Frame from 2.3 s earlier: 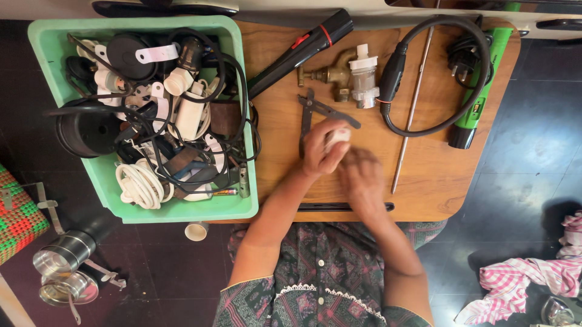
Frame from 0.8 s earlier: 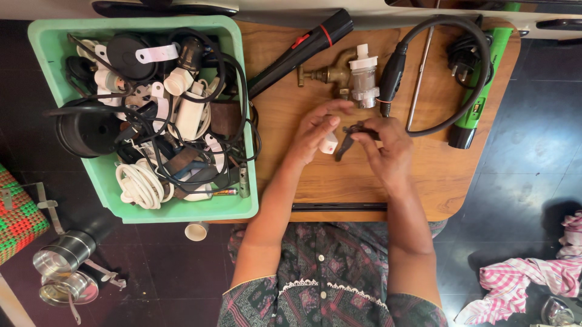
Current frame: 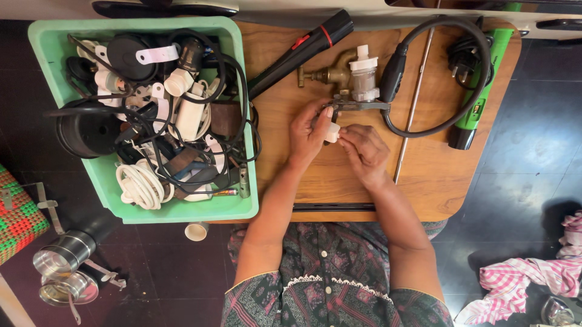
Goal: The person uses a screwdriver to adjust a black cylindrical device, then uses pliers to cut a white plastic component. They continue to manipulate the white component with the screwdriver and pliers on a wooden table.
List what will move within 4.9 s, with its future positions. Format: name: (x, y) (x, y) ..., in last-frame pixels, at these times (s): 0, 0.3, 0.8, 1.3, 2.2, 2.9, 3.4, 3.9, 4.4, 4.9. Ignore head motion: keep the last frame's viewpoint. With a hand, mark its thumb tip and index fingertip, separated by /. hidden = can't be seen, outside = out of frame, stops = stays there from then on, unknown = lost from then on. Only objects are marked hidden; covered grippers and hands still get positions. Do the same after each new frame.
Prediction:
small white plastic switch: (332, 133) (334, 132) (323, 131) (309, 137) (326, 149) (315, 134) (301, 126) (301, 129) (299, 127) (302, 133)
metal cutting pliers: (344, 108) (344, 109) (342, 115) (333, 136) (355, 149) (347, 145) (327, 138) (327, 139) (334, 137) (331, 142)
left hand: (330, 110)/(331, 102) (329, 110)/(327, 103) (324, 104)/(329, 101) (321, 113)/(329, 115) (334, 130)/(336, 125) (301, 114)/(317, 113) (276, 105)/(296, 113) (284, 100)/(301, 118) (277, 97)/(296, 115) (283, 98)/(303, 123)
right hand: (339, 139)/(343, 132) (339, 135)/(346, 133) (358, 134)/(365, 134) (368, 143)/(357, 126) (379, 157)/(333, 126) (339, 175)/(334, 131) (324, 158)/(343, 119) (333, 149)/(344, 125) (331, 149)/(351, 121) (336, 148)/(345, 122)

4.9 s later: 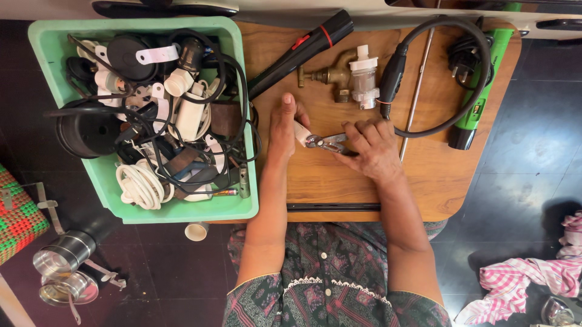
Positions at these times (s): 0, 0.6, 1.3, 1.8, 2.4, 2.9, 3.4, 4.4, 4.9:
small white plastic switch: (302, 134) (303, 131) (307, 137) (314, 102) (331, 119) (300, 109) (309, 121) (312, 111) (317, 108)
metal cutting pliers: (331, 143) (330, 141) (332, 143) (370, 130) (345, 126) (322, 119) (332, 125) (336, 129) (356, 130)
clear plastic filter with white cap: (364, 79) (364, 79) (364, 79) (364, 79) (364, 79) (367, 72) (370, 70) stops
left hand: (283, 98)/(303, 123) (281, 95)/(305, 120) (295, 99)/(310, 125) (314, 109)/(310, 89) (347, 134)/(342, 108) (319, 119)/(314, 105) (330, 135)/(321, 117) (333, 126)/(326, 105) (315, 115)/(318, 101)
right hand: (336, 149)/(345, 123) (328, 152)/(349, 127) (338, 151)/(345, 127) (352, 142)/(370, 105) (333, 139)/(358, 111) (311, 153)/(361, 104) (322, 151)/(357, 110) (334, 159)/(350, 110) (353, 135)/(376, 113)

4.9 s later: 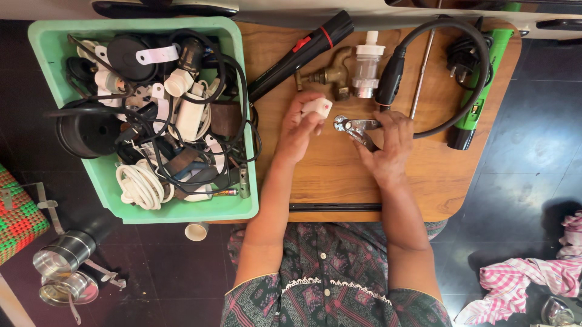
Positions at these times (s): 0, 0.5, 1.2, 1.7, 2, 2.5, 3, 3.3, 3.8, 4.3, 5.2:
small white plastic switch: (317, 108) (315, 125) (315, 133) (315, 130) (315, 133) (316, 134) (315, 130) (317, 133) (318, 135) (317, 132) (298, 126)
metal cutting pliers: (356, 130) (349, 130) (344, 139) (343, 138) (343, 139) (344, 141) (344, 137) (345, 139) (345, 141) (344, 139) (332, 132)
left hand: (315, 115)/(318, 101) (305, 101)/(316, 117) (316, 104)/(319, 125) (312, 103)/(318, 124) (314, 105)/(320, 126) (317, 107)/(320, 129) (313, 103)/(319, 123) (316, 106)/(320, 127) (317, 107)/(323, 126) (318, 105)/(323, 126) (277, 123)/(302, 111)
right hand: (353, 135)/(376, 113) (341, 138)/(372, 111) (342, 142)/(365, 127) (341, 142)/(361, 117) (340, 142)/(361, 115) (348, 145)/(363, 124) (341, 141)/(362, 115) (345, 142)/(363, 115) (350, 145)/(364, 125) (343, 143)/(362, 113) (332, 146)/(352, 123)

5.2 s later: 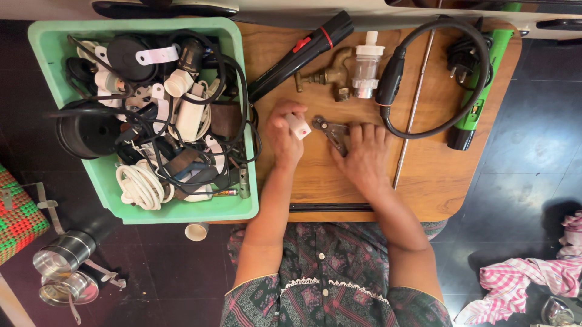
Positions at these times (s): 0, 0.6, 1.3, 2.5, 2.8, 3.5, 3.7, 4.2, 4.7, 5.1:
small white plastic switch: (298, 126) (313, 110) (315, 117) (325, 115) (323, 107) stops
long thin metal screwdriver rod: (413, 109) (412, 109) (415, 187) (465, 137) (465, 183) (455, 204) (455, 198) (456, 199) (456, 195) (454, 205)
left hand: (276, 123)/(301, 111) (311, 114)/(316, 95) (299, 104)/(324, 100) (313, 102)/(333, 98) (313, 96)/(328, 85) (312, 93)/(330, 91) (314, 92)/(332, 92) stops
right hand: (332, 146)/(352, 123) (402, 145)/(414, 144) (435, 216)/(436, 203) (441, 145)/(444, 137) (414, 155)/(427, 148) (386, 155)/(397, 150) (389, 154)/(399, 147) (387, 152)/(395, 147) (389, 147)/(396, 145) (383, 149)/(381, 147)

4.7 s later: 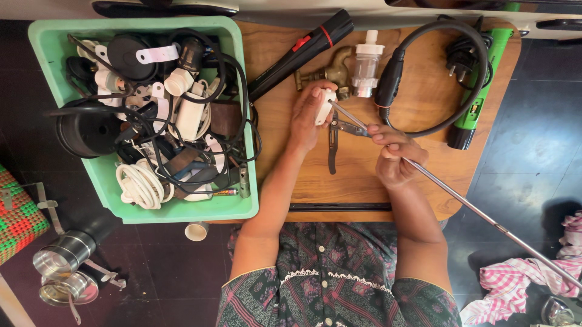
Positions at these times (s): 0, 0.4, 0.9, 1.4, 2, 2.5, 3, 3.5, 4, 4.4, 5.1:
small white plastic switch: (325, 106) (326, 105) (325, 106) (315, 103) (303, 106) (307, 104) (308, 101) (314, 102) (320, 114) (313, 103) (326, 105)
long thin metal screwdriver rod: (455, 193) (453, 204) (454, 179) (454, 123) (397, 122) (413, 144) (400, 143) (399, 148) (382, 151) (398, 154) (400, 163)
left hand: (315, 90)/(333, 88) (316, 90)/(332, 86) (316, 91)/(331, 88) (328, 102)/(323, 89) (310, 99)/(304, 88) (295, 93)/(309, 86) (298, 92)/(311, 85) (312, 94)/(319, 91) (318, 109)/(327, 104) (310, 94)/(317, 90) (346, 119)/(347, 114)
right hand: (388, 146)/(395, 144) (382, 148)/(380, 146) (379, 138)/(391, 135) (392, 111)/(396, 111) (360, 129)/(363, 116) (376, 128)/(371, 115) (370, 131)/(359, 114) (360, 130)/(361, 121) (357, 139)/(353, 142) (352, 130)/(357, 121) (354, 135)/(356, 139)

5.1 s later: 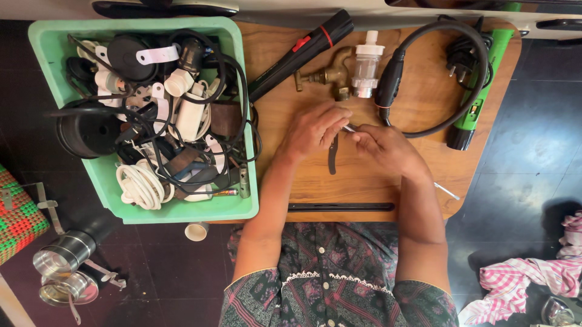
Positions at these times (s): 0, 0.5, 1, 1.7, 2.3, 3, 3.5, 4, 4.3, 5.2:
small white plastic switch: (326, 105) (334, 107) (334, 124) (316, 115) (325, 99) (323, 91) (309, 102) (315, 108) (317, 109) (312, 108)
long thin metal screwdriver rod: (400, 163) (406, 163) (391, 147) (404, 152) (403, 145) (402, 139) (403, 145) (398, 158) (393, 159) (384, 158)
left hand: (346, 119)/(347, 113) (333, 99)/(339, 95) (336, 112)/(349, 85) (309, 99)/(313, 87) (332, 104)/(317, 80) (328, 106)/(310, 64) (306, 100)/(308, 80) (304, 98)/(323, 85) (308, 100)/(327, 87) (298, 99)/(318, 84)
right hand: (353, 135)/(356, 139) (347, 123)/(351, 114) (364, 121)/(353, 125) (380, 127)/(372, 103) (372, 119)/(371, 107) (377, 114)/(376, 102) (369, 124)/(369, 112) (351, 138)/(351, 128) (345, 140)/(346, 129) (343, 142)/(344, 137)

